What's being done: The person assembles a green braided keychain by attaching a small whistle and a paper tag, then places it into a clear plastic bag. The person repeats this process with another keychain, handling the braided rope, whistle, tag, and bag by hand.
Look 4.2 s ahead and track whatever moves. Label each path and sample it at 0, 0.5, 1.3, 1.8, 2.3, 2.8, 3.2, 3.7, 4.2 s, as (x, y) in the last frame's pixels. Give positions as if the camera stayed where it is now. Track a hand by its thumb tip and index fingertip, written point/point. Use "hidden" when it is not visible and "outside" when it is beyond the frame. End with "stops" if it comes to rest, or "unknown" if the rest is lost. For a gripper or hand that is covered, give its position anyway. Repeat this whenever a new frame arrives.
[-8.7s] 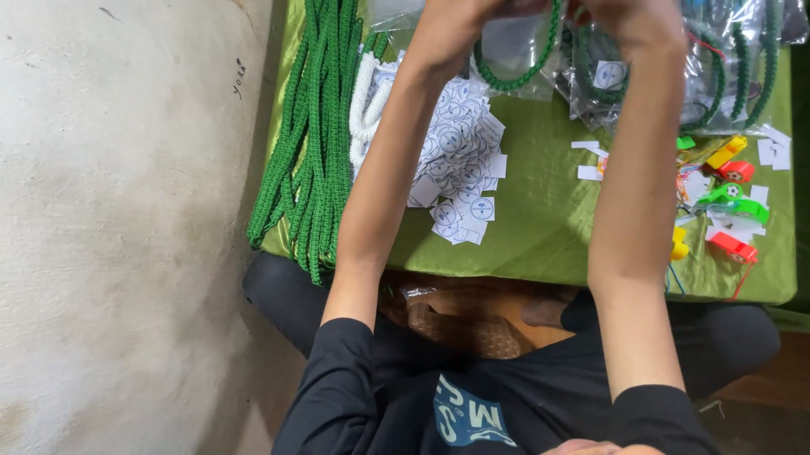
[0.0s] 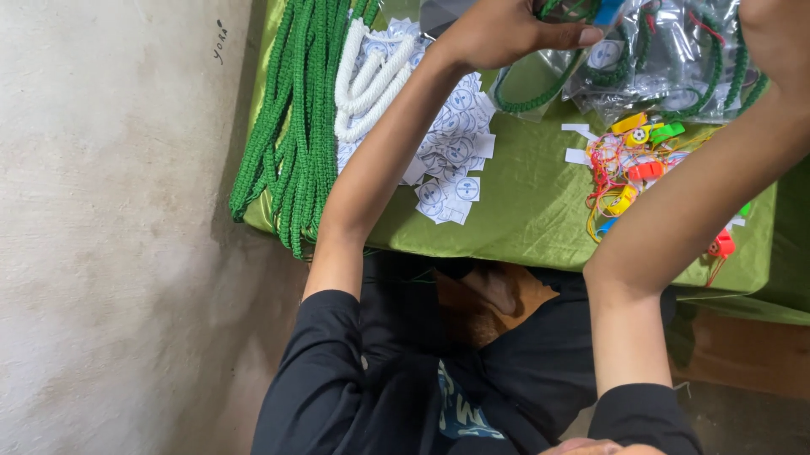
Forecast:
clear plastic bag with green cord and blue whistle: (551, 57) (552, 59) (557, 40) (552, 34) (548, 32) (517, 36) (537, 29) (543, 44) (563, 41)
left hand: (591, 40)/(585, 11) (594, 39)/(589, 14) (579, 44)/outside (558, 20)/outside (550, 15)/outside outside (562, 15)/outside (551, 42)/(571, 3) (562, 70)/outside

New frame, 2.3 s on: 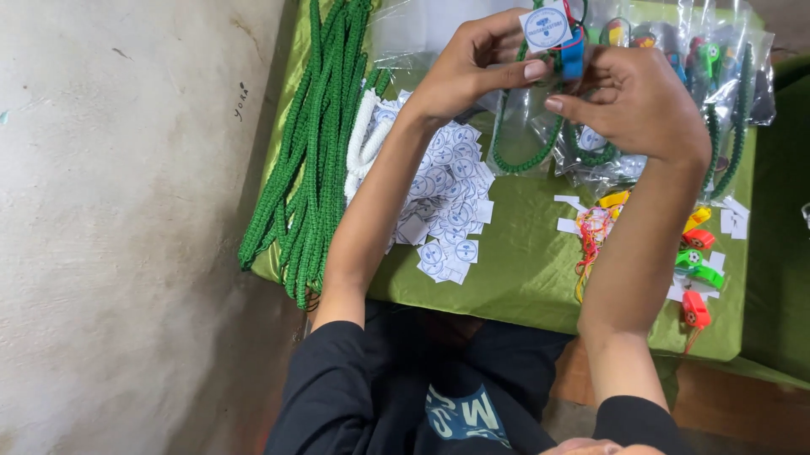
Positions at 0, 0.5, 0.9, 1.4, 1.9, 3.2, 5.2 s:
clear plastic bag with green cord and blue whistle: (538, 88) (509, 89) (528, 89) (533, 94) (551, 98) (540, 85) (564, 109)
left hand: (540, 77)/(554, 26) (531, 47)/(537, 11) (550, 80)/(566, 15) (540, 100)/(558, 68) (550, 126)/(587, 66) (543, 39)/(539, 12) (318, 35)/outside
right hand: (554, 110)/(556, 84) (536, 52)/(529, 61) (472, 157)/(470, 138) (563, 80)/(565, 69) outside (548, 104)/(564, 97) (502, 226)/(503, 221)

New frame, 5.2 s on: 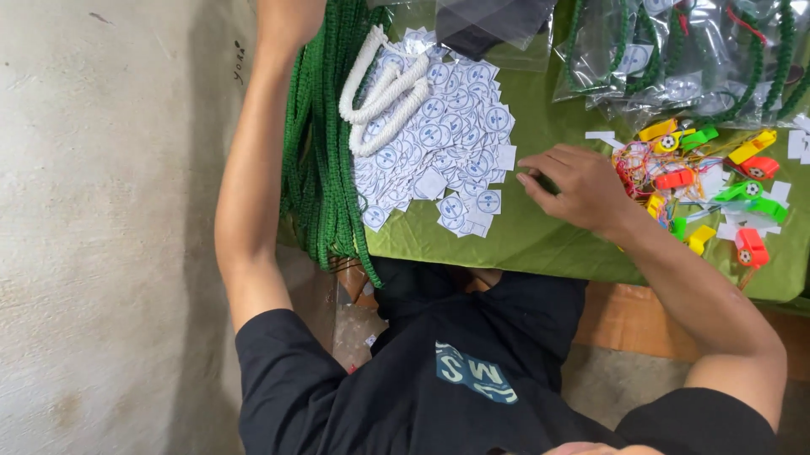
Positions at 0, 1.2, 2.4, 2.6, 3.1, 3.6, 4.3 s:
green braided rope: (332, 190) (451, 211) (437, 211) stops
left hand: outside (494, 160)/(506, 168) (500, 155)/(491, 183) (499, 153)/(497, 179) (496, 151)/(499, 176) (502, 152)/(487, 181) (498, 153)/(495, 178)
right hand: (523, 176)/(524, 170) (524, 153)/(513, 158) (516, 152)/(511, 172) stops

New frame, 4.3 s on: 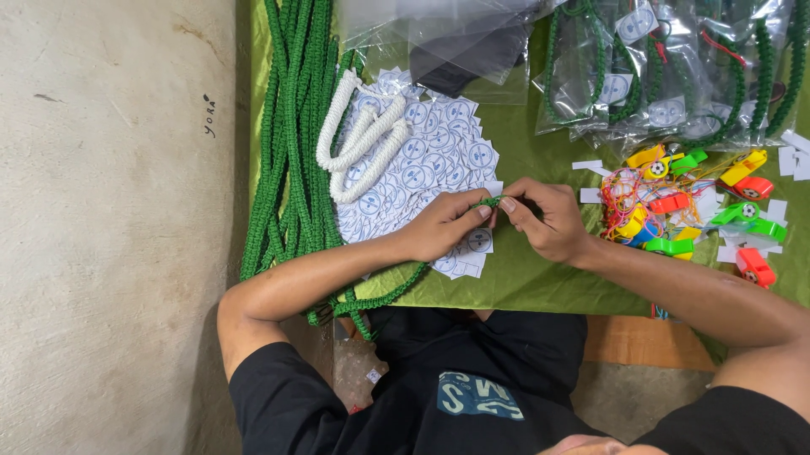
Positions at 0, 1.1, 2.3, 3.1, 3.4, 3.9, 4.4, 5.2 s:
green braided rope: (424, 263) (426, 260) (423, 260) (425, 255) (428, 256) (425, 253) (426, 256) (433, 249)
right hand: (506, 198)/(501, 215) (507, 197)/(499, 212) (513, 197)/(506, 213) (517, 184)/(505, 200) (525, 180)/(514, 197) (526, 180)/(514, 199) (529, 182)/(518, 202) (534, 179)/(514, 187)

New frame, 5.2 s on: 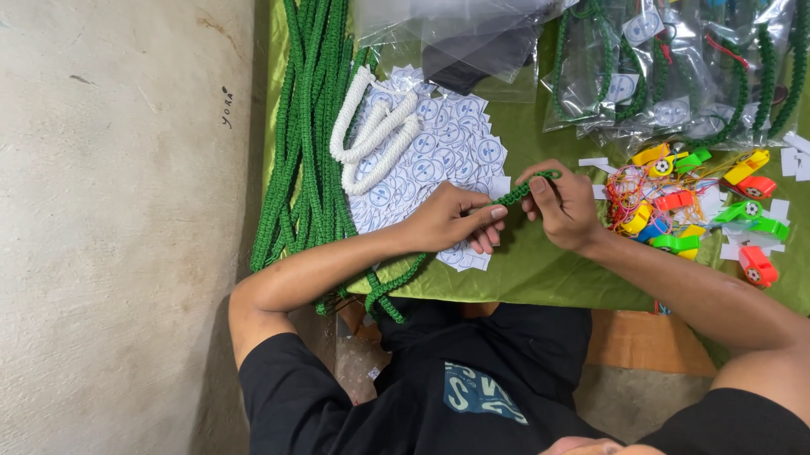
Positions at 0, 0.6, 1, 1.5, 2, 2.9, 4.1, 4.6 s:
green braided rope: (440, 243) (447, 241) (468, 229) (473, 224) (474, 222) (475, 223) (491, 220) (505, 202)
left hand: (498, 209)/(499, 229) (498, 213)/(500, 230) (497, 220)/(517, 219) (497, 204)/(506, 227) (494, 198)/(504, 220) (494, 202)/(506, 220) (493, 230)/(502, 235) (500, 212)/(500, 228)
right hand: (539, 175)/(520, 183) (528, 180)/(512, 191) (548, 166)/(527, 181) (543, 170)/(522, 180) (522, 182)/(523, 184) (535, 171)/(532, 175) (533, 178)/(514, 187) (526, 187)/(507, 191)

